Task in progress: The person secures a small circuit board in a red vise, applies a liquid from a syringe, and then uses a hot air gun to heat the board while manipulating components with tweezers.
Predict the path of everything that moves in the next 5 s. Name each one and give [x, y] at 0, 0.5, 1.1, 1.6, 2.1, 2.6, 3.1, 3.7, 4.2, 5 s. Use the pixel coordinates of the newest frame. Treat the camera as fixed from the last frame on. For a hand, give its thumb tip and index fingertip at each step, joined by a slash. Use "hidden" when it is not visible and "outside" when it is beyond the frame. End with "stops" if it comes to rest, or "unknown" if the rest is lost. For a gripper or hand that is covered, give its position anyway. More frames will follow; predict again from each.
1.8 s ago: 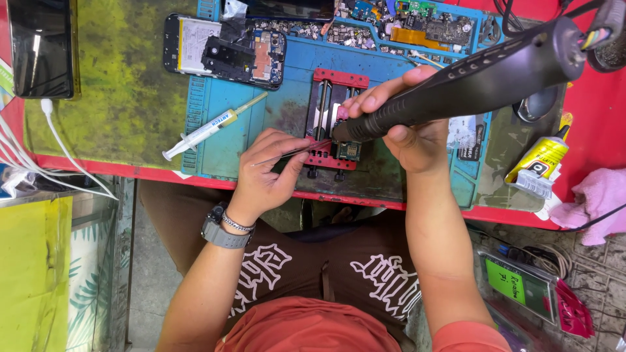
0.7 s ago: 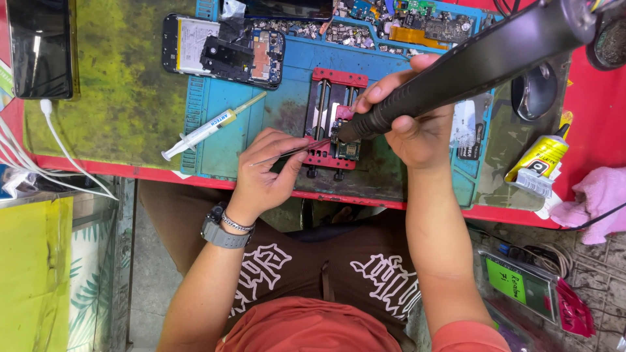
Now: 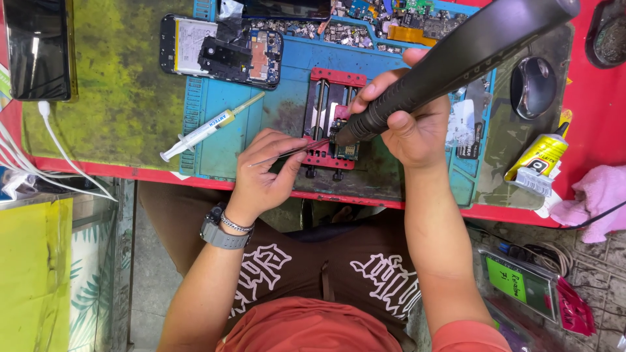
metal tweezers: [290, 153] [289, 152] [284, 149] [281, 141] stops
left hand: [302, 153]/[307, 142] [303, 153]/[307, 142] [299, 150]/[303, 139] [292, 143]/[292, 136] stops
right hand: [397, 116]/[407, 55] [393, 116]/[406, 59] [394, 117]/[401, 66] [400, 109]/[406, 68] [401, 109]/[405, 67] [391, 118]/[394, 75] [392, 121]/[397, 77] [392, 121]/[397, 77] [391, 123]/[395, 77] [397, 115]/[402, 73]

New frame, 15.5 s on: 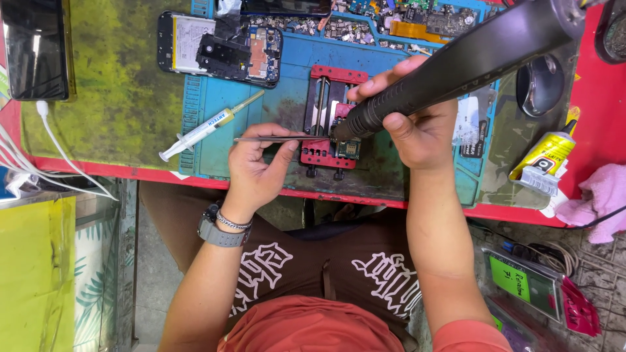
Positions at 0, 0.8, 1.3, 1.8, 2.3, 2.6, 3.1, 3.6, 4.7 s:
black hot air gun: [460, 68] [459, 68] [461, 67] [459, 77] [462, 79] [463, 78] [461, 76] [461, 69] [452, 56]
right hand: [389, 118]/[396, 71] [390, 117]/[399, 71] [392, 117]/[398, 71] [387, 125]/[392, 80] [390, 127]/[395, 81] [390, 128]/[395, 80] [390, 127]/[395, 81] [392, 116]/[399, 69] [401, 95]/[410, 52]

